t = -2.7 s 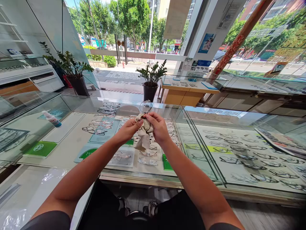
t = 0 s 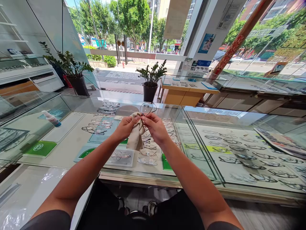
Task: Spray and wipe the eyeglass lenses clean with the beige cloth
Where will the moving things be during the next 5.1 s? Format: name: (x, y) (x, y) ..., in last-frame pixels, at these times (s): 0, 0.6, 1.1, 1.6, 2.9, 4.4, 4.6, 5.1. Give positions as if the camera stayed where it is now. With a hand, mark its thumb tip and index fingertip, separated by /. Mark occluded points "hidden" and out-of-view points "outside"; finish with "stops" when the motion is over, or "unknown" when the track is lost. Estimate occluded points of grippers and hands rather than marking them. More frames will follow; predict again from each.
black round-rimmed eyeglasses: (145, 114) (143, 117) (140, 118) (141, 119) (139, 119) (147, 111) stops
beige cloth: (136, 134) (136, 127) (135, 130) (136, 130) (134, 130) (121, 127) (120, 128) (123, 129)
left hand: (141, 117)/(139, 126) (130, 108)/(134, 118) (139, 117)/(136, 117) (138, 115)/(138, 115) (134, 110)/(134, 118) (122, 110)/(119, 113) (122, 112)/(119, 114) (121, 106)/(121, 108)
right hand: (141, 118)/(144, 119) (141, 120)/(143, 122) (139, 124)/(142, 127) (141, 122)/(143, 124) (139, 122)/(142, 126) (152, 111)/(153, 116) stops

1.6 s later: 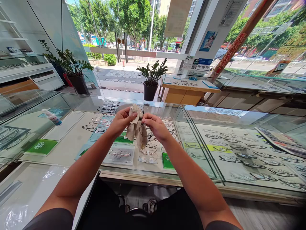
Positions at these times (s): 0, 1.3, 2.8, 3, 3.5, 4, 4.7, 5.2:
black round-rimmed eyeglasses: (142, 118) (139, 117) (148, 110) (148, 109) (149, 109) (145, 116) (148, 80) (163, 69)
beige cloth: (137, 128) (135, 129) (121, 126) (121, 127) (124, 127) stops
left hand: (139, 114)/(139, 114) (135, 108)/(135, 117) (123, 109)/(120, 111) (123, 110)/(120, 112) (122, 105)/(121, 107) (145, 124)/(140, 109) (144, 93)/(125, 72) (155, 83)/(131, 58)
right hand: (142, 120)/(144, 122) (140, 120)/(142, 124) (153, 110)/(154, 114) (153, 110)/(153, 114) (153, 110)/(153, 114) (148, 120)/(149, 123) (170, 97)/(167, 77) (172, 90)/(187, 57)

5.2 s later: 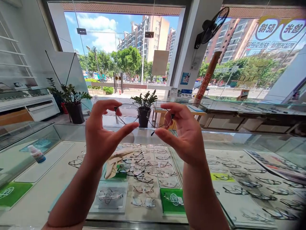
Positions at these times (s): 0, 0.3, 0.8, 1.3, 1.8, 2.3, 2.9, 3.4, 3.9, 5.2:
black round-rimmed eyeglasses: (145, 114) (146, 115) (143, 115) (142, 114) (142, 113) (142, 113) (143, 111) (143, 111) (143, 110) (143, 106)
left hand: (139, 124)/(121, 106) (136, 125)/(124, 105) (130, 122)/(125, 106) (134, 123)/(128, 107) (135, 123)/(127, 107) (135, 123)/(128, 106) (133, 118)/(130, 102) (132, 119)/(129, 102) (134, 116)/(130, 102) (139, 116)/(125, 98)
right hand: (153, 130)/(161, 107) (156, 128)/(162, 106) (157, 123)/(160, 105) (157, 123)/(160, 106) (157, 122)/(158, 105) (156, 122)/(159, 105) (153, 121)/(159, 105) (152, 122)/(158, 106) (155, 117)/(158, 104) (168, 108)/(164, 102)

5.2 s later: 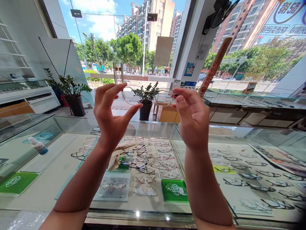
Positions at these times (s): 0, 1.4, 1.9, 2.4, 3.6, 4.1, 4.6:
black round-rimmed eyeglasses: (149, 96) (151, 99) (151, 99) (150, 99) (153, 116) (155, 109) (149, 106)
left hand: (143, 107)/(128, 85) (144, 109)/(129, 87) (143, 110)/(129, 86) (143, 112)/(128, 85) (151, 122)/(149, 97) (146, 109)/(138, 100) (153, 111)/(151, 116)
right hand: (177, 98)/(172, 91) (182, 97)/(171, 90) (183, 98)/(173, 91) (180, 99)/(171, 93) (157, 113)/(155, 118) (158, 109)/(157, 112) (152, 112)/(150, 112)

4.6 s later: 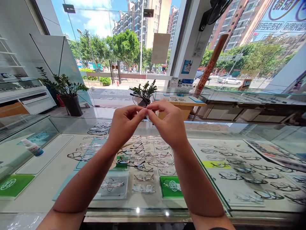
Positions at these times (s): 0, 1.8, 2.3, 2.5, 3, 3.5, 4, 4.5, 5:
black round-rimmed eyeglasses: (145, 104) hidden hidden hidden (160, 147) stops
pale pink thin-framed eyeglasses: hidden hidden hidden hidden (150, 120) (150, 103) (150, 103) (147, 103) (137, 104)
right hand: (148, 110)/(146, 111) (156, 110)/(155, 114) (155, 110)/(157, 116) (156, 111)/(156, 116) (157, 111)/(156, 116) (150, 107)/(152, 112) (153, 109)/(155, 114) (151, 110)/(153, 115) (167, 100)/(166, 106)

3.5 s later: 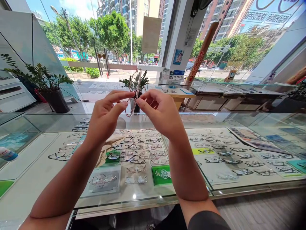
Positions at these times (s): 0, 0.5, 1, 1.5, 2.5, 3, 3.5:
pale pink thin-framed eyeglasses: (135, 95) (136, 94) (131, 94) (120, 97) (128, 98) (114, 91) (121, 96)
left hand: (127, 103)/(135, 94) (132, 103)/(133, 99) (132, 99)/(129, 103) (125, 100)/(119, 103) (134, 102)/(127, 106) (121, 92)/(115, 96) (128, 98)/(120, 101)
right hand: (136, 100)/(139, 105) (138, 102)/(141, 107) (136, 102)/(139, 108) (154, 91)/(154, 97) (146, 99)/(144, 81) (148, 104)/(142, 94) (128, 108)/(128, 99)

